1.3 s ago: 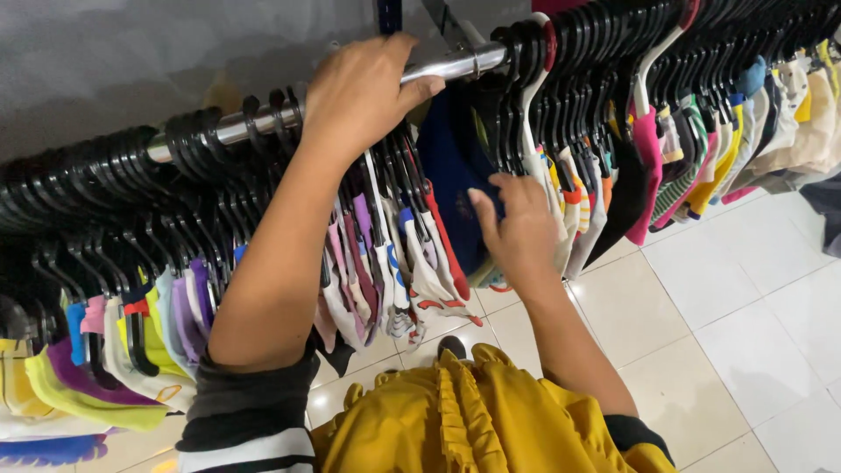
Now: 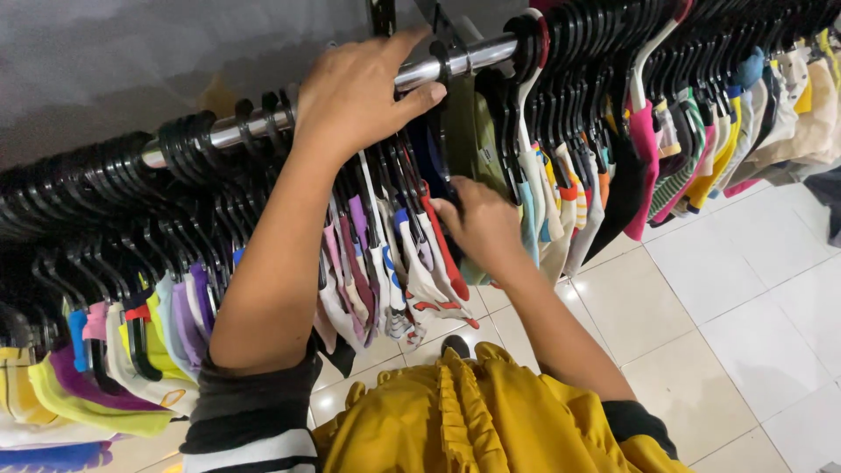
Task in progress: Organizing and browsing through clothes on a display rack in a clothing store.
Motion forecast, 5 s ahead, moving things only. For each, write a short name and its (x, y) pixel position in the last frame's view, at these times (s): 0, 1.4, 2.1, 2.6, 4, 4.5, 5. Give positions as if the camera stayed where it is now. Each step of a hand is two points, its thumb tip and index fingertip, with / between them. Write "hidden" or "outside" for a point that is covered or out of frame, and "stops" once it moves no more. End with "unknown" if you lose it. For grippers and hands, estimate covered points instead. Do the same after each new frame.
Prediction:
lime green top on black hanger: (476, 151) (513, 327) (597, 449) outside (391, 263) (383, 311) (383, 311)
teal top on black hanger: (528, 217) (528, 217) (528, 217) (528, 217) (528, 217) (444, 197) (414, 275)
left hand: (437, 91)/(418, 24) (483, 255)/(480, 205) (541, 400)/(546, 389) (558, 413)/(564, 401) (398, 133)/(372, 71) (410, 138)/(373, 99) (398, 152)/(352, 58)
right hand: (438, 197)/(454, 182) (578, 316)/(576, 311) (687, 394)/(675, 396) (676, 434)/(687, 434) (416, 250)/(431, 246) (476, 220)/(493, 227) (426, 248)/(440, 254)

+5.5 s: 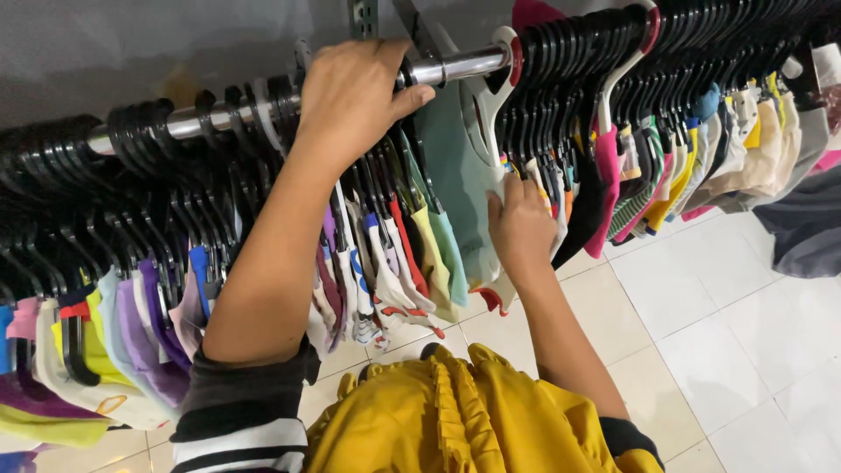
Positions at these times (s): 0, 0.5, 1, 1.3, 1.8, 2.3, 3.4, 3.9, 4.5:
beige orange-trimmed top on black hanger: hidden hidden hidden (521, 210) (525, 202) (489, 228) (536, 237) (612, 386) (653, 455)
pale sage top on white hanger: (476, 184) (460, 209) (461, 234) stops
yellow floral top on black hanger: hidden hidden (481, 144) (451, 241) stops
yellow-striped cream top on black hanger: hidden hidden hidden hidden (529, 174) (505, 170) hidden (504, 245) (504, 245)
left hand: (429, 93)/(404, 48) (428, 93)/(409, 41) (426, 91)/(408, 41) (439, 88)/(411, 11) (515, 72)/(504, 19) (467, 84)/(467, 28) (488, 89)/(488, 33) (564, 318)/(565, 303) (603, 446)/(623, 442)
right hand: (494, 194)/(510, 178) (462, 216)/(480, 192) (478, 210)/(477, 190) (508, 209)/(525, 187) (526, 208)/(531, 184) (519, 205)/(527, 190) (615, 262)/(615, 265) (736, 413)/(759, 422) (727, 469)/outside

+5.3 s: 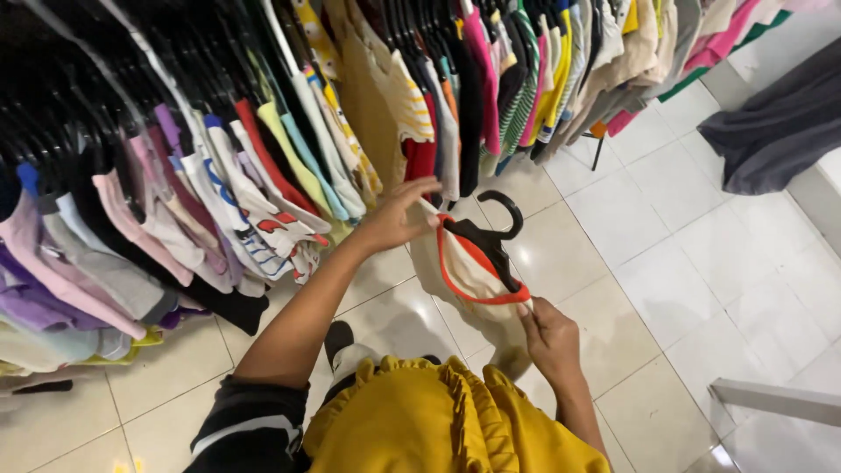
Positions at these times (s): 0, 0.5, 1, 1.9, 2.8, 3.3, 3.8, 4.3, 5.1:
beige orange-trimmed top on black hanger: (476, 269) (395, 139) (341, 53) (325, 61) stops
orange top on black hanger: (451, 102) (451, 102) (451, 102) outside (399, 136) stops
black top on black hanger: (469, 112) (469, 112) (469, 112) hidden (490, 19) (453, 8) (431, 33) (410, 105) (410, 105)
hot pink top on white hanger: (484, 79) (484, 79) (484, 79) (484, 79) (484, 79) (484, 79) (484, 79) (476, 23) (417, 8)
left hand: (437, 225)/(436, 192) (379, 197)/(358, 175) (320, 194)/(345, 166) outside outside outside outside outside outside
right hand: (522, 308)/(528, 315) (433, 148)/(441, 159) (384, 84)/(392, 77) (448, 79)/(460, 58) (465, 88)/(471, 70) (474, 73)/(485, 49) (427, 104)/(428, 89) (461, 95)/(463, 64) (451, 51)/(458, 45)

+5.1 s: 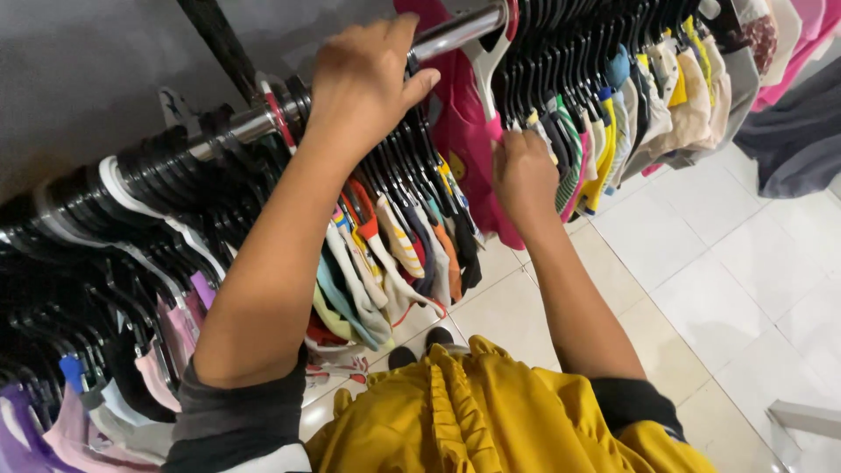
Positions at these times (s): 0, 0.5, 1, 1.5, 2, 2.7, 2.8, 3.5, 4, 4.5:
white confetti-print top on black hanger: hidden hidden (503, 128) (474, 145) (481, 147) (519, 240) (521, 255) (636, 337) (675, 350) (708, 383)
hot pink top on white hanger: (470, 145) (453, 158) (441, 280) stops
left hand: (434, 82)/(408, 23) (436, 77)/(402, 28) (436, 90)/(398, 32) (437, 88)/(402, 27) (441, 90)/(407, 41) (477, 163)/(477, 118) (470, 166)/(465, 142) (572, 277)/(598, 261) (618, 300)/(642, 288) (644, 332)/(645, 317)
right hand: (497, 146)/(504, 140) (463, 167)/(462, 143) (507, 182)/(507, 158) (513, 173)/(525, 156) (523, 169)/(527, 165) (616, 257)/(614, 258) (633, 262)/(631, 264) (768, 323)/(761, 319) (744, 349)/(753, 337) (795, 365)/(796, 351)

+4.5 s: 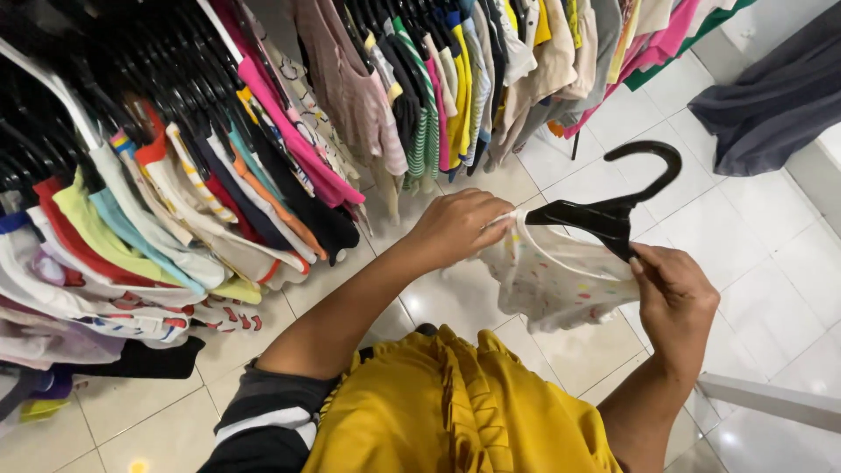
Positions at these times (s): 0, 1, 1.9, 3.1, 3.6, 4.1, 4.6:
white confetti-print top on black hanger: (559, 276) (506, 247) (390, 169) (327, 59) stops
gray Nike tank top on black hanger: hidden hidden hidden (425, 38) (425, 38) (364, 52) (383, 46)
dusty pink top on black hanger: (355, 99) (355, 99) (355, 99) (365, 83) (342, 71) stops
green striped top on black hanger: (420, 105) (420, 105) (420, 105) (420, 105) (420, 105) (420, 105) (407, 13)
left hand: (505, 228)/(508, 213) (449, 226)/(454, 208) (361, 147)/(352, 94) outside outside outside outside
right hand: (636, 259)/(637, 245) (578, 244)/(578, 240) (434, 126)/(440, 120) (385, 84)/(391, 65) (366, 91)/(369, 72) (378, 78)/(381, 57) (398, 66)/(405, 46)

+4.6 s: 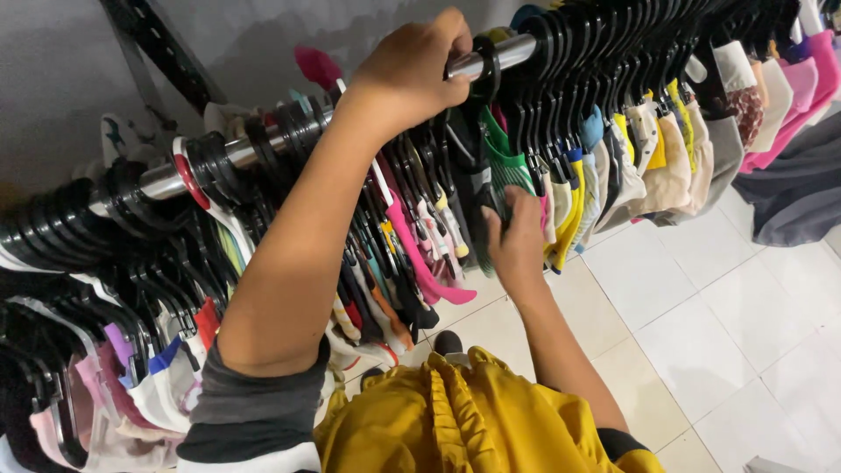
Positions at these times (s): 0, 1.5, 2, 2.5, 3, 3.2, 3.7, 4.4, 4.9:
gray Nike tank top on black hanger: (476, 191) (562, 280) (646, 392) (731, 442) (683, 411) (645, 369) (555, 213) (548, 235) (548, 235)
green striped top on black hanger: (510, 171) (421, 131) (421, 131) (421, 131) (421, 131) (421, 131) (421, 131) (529, 170) (540, 231)
magenta top on black hanger: (544, 217) (544, 217) (544, 217) (544, 217) (544, 217) (544, 217) (544, 217) (544, 217) (538, 171)
left hand: (464, 82)/(456, 48) (509, 177)/(533, 146) (599, 299)/(662, 284) (677, 370)/(704, 365) (639, 336)/(635, 317) (581, 277)/(591, 240) (521, 219)/(533, 177) (574, 78)/(588, 5) (555, 90)/(546, 27)
right hand: (490, 211)/(499, 193) (688, 365)/(672, 352) (770, 427)/(749, 412) (814, 455)/(798, 438) (717, 409)/(704, 389) (682, 367)/(677, 351) (552, 193)/(556, 177) (552, 209)/(559, 189) (568, 210)/(588, 191)

